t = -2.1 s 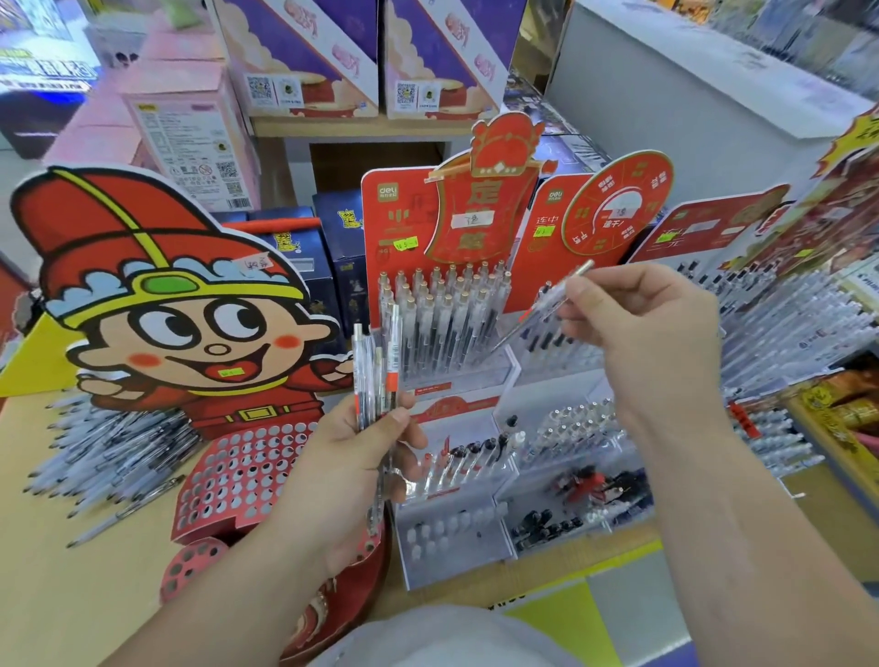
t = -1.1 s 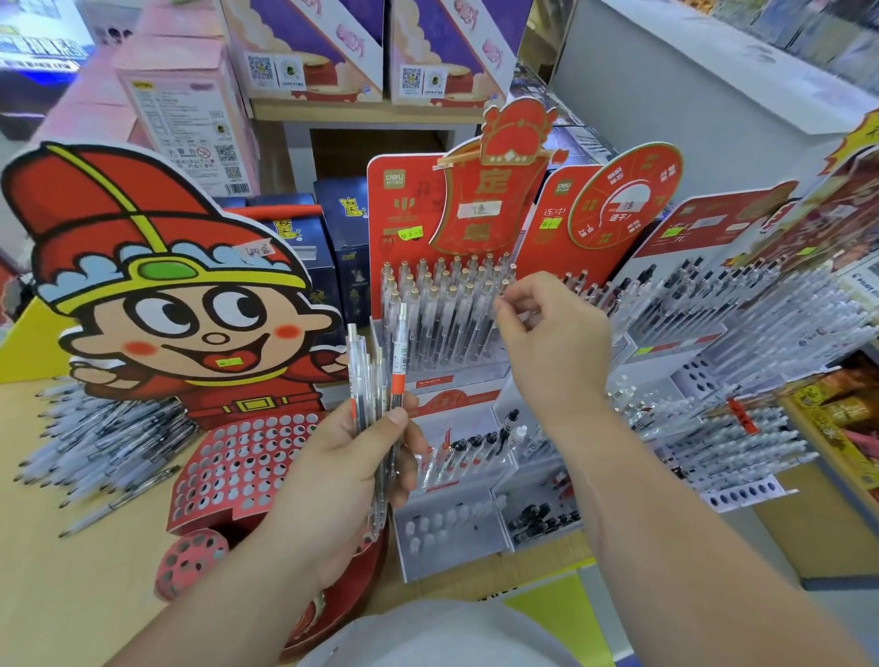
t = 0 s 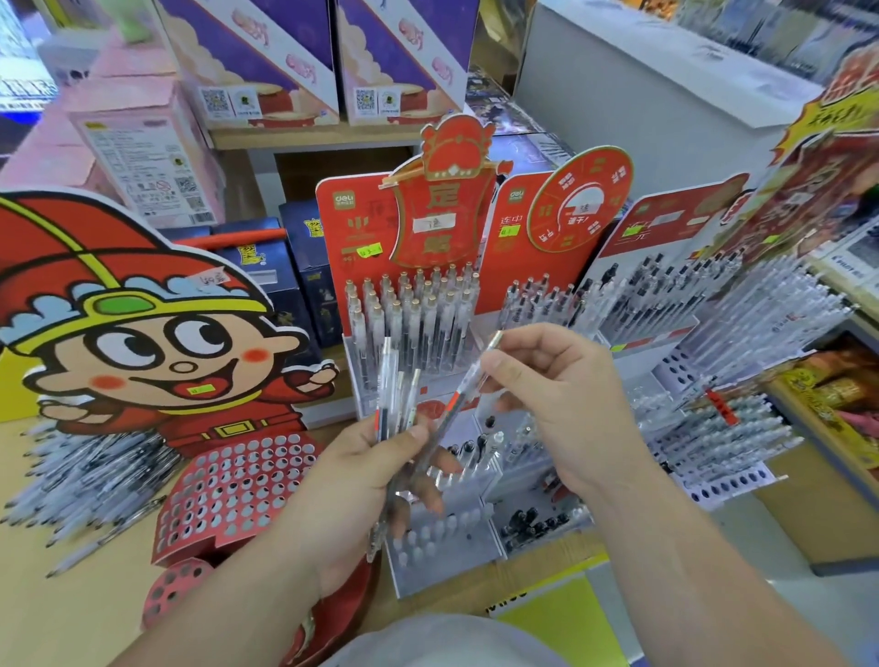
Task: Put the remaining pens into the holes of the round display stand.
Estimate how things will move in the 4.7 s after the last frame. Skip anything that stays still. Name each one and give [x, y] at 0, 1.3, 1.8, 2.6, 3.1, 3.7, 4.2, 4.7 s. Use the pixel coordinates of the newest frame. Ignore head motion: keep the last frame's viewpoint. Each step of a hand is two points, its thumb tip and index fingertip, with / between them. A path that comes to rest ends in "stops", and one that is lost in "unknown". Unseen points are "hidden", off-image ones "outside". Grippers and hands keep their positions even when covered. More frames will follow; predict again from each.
bunch of clear gold-tipped pens: [391, 419] [335, 419] [340, 426] [331, 439] [297, 441] [248, 460] [246, 467] [249, 471]
clear gold-tipped pen: [457, 400] [469, 325] [465, 331] hidden hidden hidden hidden hidden
clear gold-tipped pen: hidden [362, 391] [357, 396] [388, 421] [387, 401] [372, 355] [363, 367] [361, 367]
left hand: [428, 429]/[436, 432] [345, 395]/[363, 424] [359, 408]/[379, 414] [366, 445]/[376, 445] [308, 430]/[341, 434] [265, 444]/[296, 452] [261, 444]/[292, 452] [271, 449]/[299, 468]
right hand: [486, 360]/[487, 352] [481, 297]/[491, 270] [483, 295]/[489, 271] [395, 397]/[402, 393] [402, 366]/[398, 345] [372, 331]/[373, 303] [361, 346]/[368, 333] [361, 347]/[373, 350]

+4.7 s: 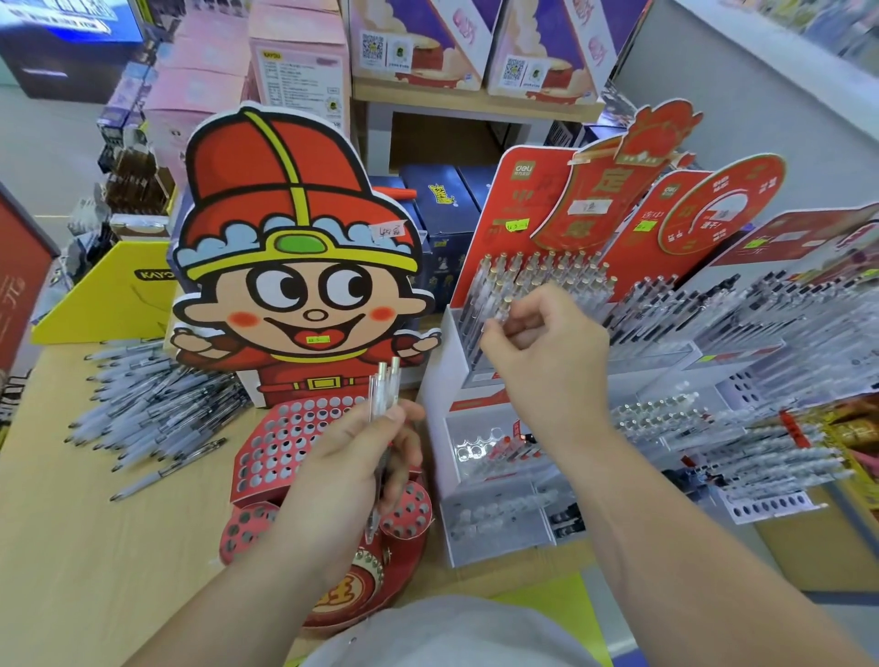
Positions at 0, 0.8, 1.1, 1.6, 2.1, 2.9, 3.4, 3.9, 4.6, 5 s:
bunch of clear gold-tipped pens: [383, 426] [502, 423] hidden hidden hidden hidden hidden hidden hidden hidden
clear gold-tipped pen: hidden [521, 410] [543, 384] [560, 359] [543, 309] [508, 333] [527, 331] hidden hidden hidden
clear gold-tipped pen: hidden hidden [506, 395] [483, 388] [449, 392] [436, 392] [516, 389] [571, 369] [543, 324] [530, 330]
left hand: [420, 408]/[419, 431] [520, 395]/[516, 448] [519, 387]/[542, 406] [493, 387]/[513, 402] [453, 390]/[480, 402] [438, 389]/[471, 398] [510, 380]/[548, 415] [544, 362]/[544, 359] [465, 370]/[459, 343] [466, 372]/[463, 346]
right hand: [492, 321]/[508, 326] [531, 392]/[529, 386] [561, 366]/[553, 352] [583, 328]/[588, 314] [557, 285]/[555, 257] [515, 319]/[515, 290] [534, 375]/[533, 357] [590, 355]/[598, 339] [548, 307]/[549, 287] [534, 314]/[534, 292]

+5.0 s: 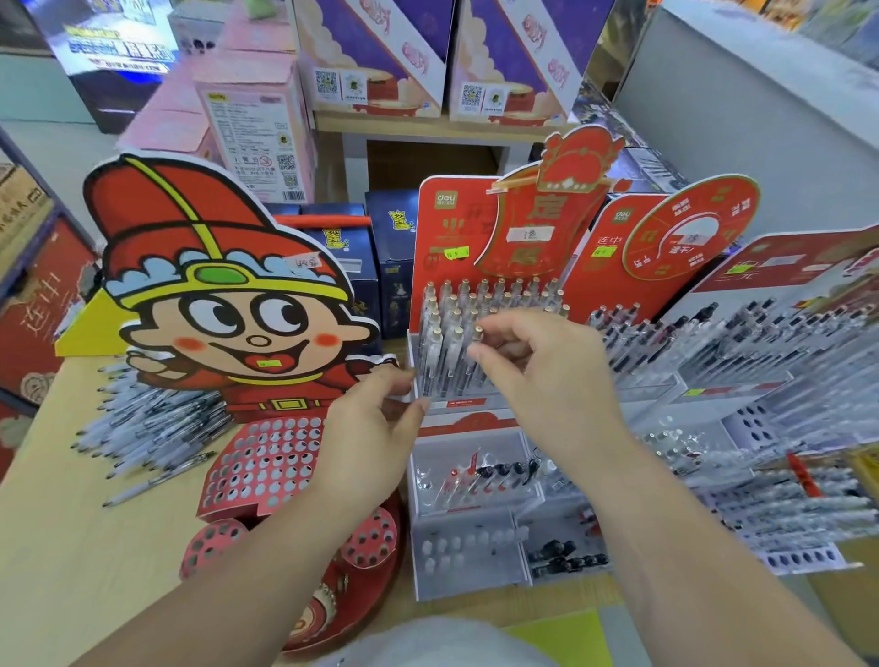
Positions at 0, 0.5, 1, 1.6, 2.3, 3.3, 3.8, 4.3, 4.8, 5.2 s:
bunch of grey and black pens: hidden hidden hidden hidden hidden [169, 425] [174, 425] [170, 425] [151, 431] [142, 429]
left hand: [419, 399]/[417, 372] [389, 434]/[385, 397] [126, 610]/[112, 566] outside outside [149, 424]/[177, 376] [152, 425]/[181, 386] [151, 421]/[180, 388] [142, 430]/[181, 394] [138, 429]/[157, 418]
right hand: [474, 344]/[476, 321] [468, 423]/[474, 406] [266, 604]/[293, 560] [10, 639]/[69, 593] [33, 552]/[90, 537] [172, 436]/[200, 449] [178, 429]/[213, 441] [175, 431]/[176, 440] [153, 435]/[150, 441] [143, 433]/[147, 432]

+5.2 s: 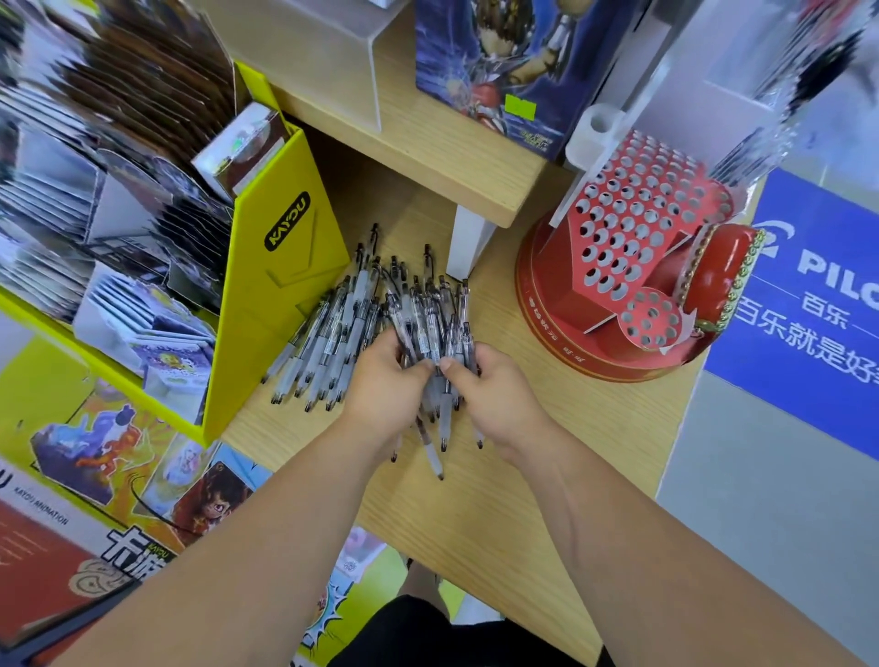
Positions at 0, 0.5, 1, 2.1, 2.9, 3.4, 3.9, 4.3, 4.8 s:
bunch of grey and black pens: [434, 358] [450, 354] [444, 382] [587, 436] outside [823, 362] [791, 271] [852, 232] [806, 247]
grey and black pen: hidden hidden hidden hidden outside outside outside outside [817, 109]
left hand: [427, 364]/[435, 336] [450, 332]/[452, 321] [461, 349]/[450, 348] [606, 409]/[579, 402] outside [841, 322]/[857, 328] [804, 226]/[792, 238] [852, 183]/[831, 203] [812, 201]/[791, 217]
right hand: [443, 356]/[438, 356] [461, 350]/[453, 344] [463, 368]/[449, 363] [617, 420]/[611, 432] outside outside outside outside [793, 111]/[782, 99]

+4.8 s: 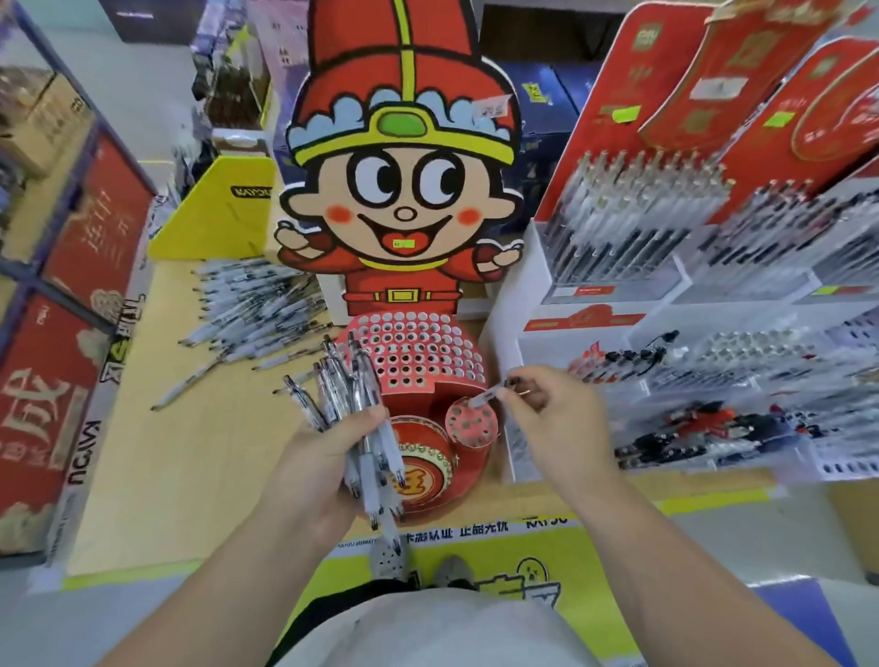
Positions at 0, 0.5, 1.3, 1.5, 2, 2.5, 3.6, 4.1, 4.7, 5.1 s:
bunch of grey and black pens: [357, 429] [357, 409] [366, 413] [369, 412] [402, 402] [415, 405] [376, 413] [378, 412] [380, 416] [422, 411]
grey and black pen: [494, 393] [472, 382] [471, 390] [472, 387] [466, 390] [466, 390] [466, 390] hidden hidden hidden
grey and black pen: hidden hidden hidden hidden [428, 411] [455, 411] [501, 387] [483, 392] [475, 393] hidden
left hand: [388, 409]/[388, 416] [388, 394]/[377, 405] [393, 396]/[390, 394] [396, 397]/[396, 391] [442, 404]/[436, 380] [458, 418]/[448, 393] [412, 411]/[403, 404] [415, 410]/[404, 398] [427, 423]/[416, 411] [461, 444]/[467, 407]
right hand: [501, 389]/[503, 376] [473, 377]/[480, 371] [467, 388]/[474, 375] [467, 387]/[476, 375] [456, 320]/[457, 331] [467, 363]/[473, 356] [511, 376]/[518, 371] [483, 391]/[493, 385] [482, 380]/[492, 363] [482, 350]/[485, 344]

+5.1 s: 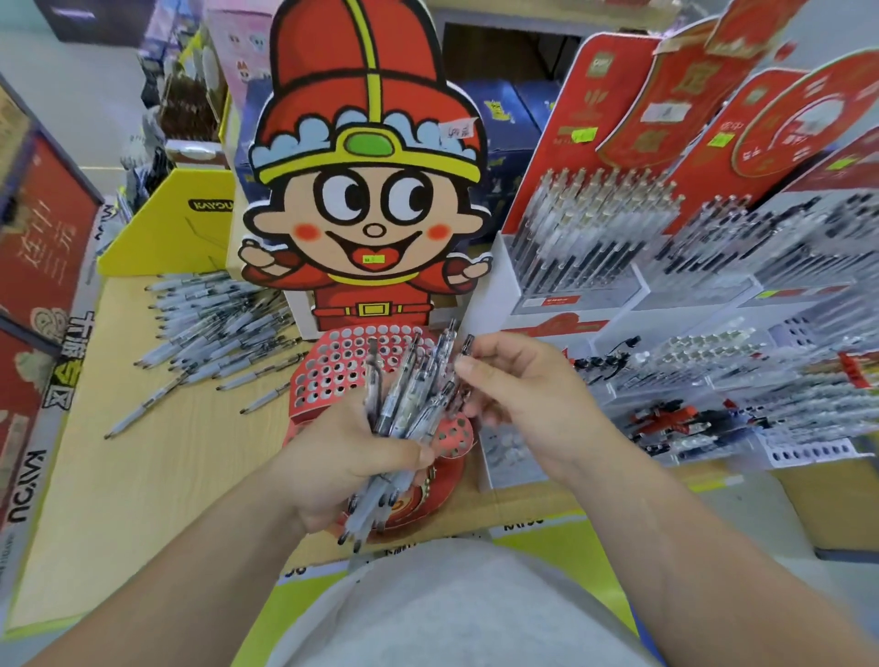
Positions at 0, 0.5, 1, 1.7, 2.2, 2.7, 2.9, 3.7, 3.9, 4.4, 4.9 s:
bunch of grey and black pens: [398, 429] [351, 427] [322, 446] [313, 447] [314, 443] [315, 445] [319, 448] [363, 463] [390, 460] [441, 447] [406, 448]
grey and black pen: [438, 402] [452, 381] [442, 399] [438, 400] [440, 404] [441, 407] [441, 405] hidden hidden hidden hidden
grey and black pen: hidden hidden hidden hidden hidden hidden hidden [380, 473] [408, 466] [479, 451] [517, 413]
left hand: [438, 460]/[443, 422] [399, 433]/[390, 416] [377, 447]/[357, 430] [360, 442]/[352, 425] [361, 439]/[353, 425] [360, 442]/[354, 425] [367, 444]/[357, 428] [413, 487]/[411, 446] [445, 486]/[441, 447] [481, 440]/[484, 451] [437, 427]/[444, 443]
right hand: [456, 365]/[459, 359] [486, 342]/[479, 349] [452, 392]/[449, 383] [444, 384]/[445, 374] [447, 393]/[446, 385] [434, 409]/[435, 389] [433, 405]/[434, 385] [409, 424]/[417, 414] [431, 441]/[433, 431] [510, 405]/[519, 403] [527, 399]/[529, 385]

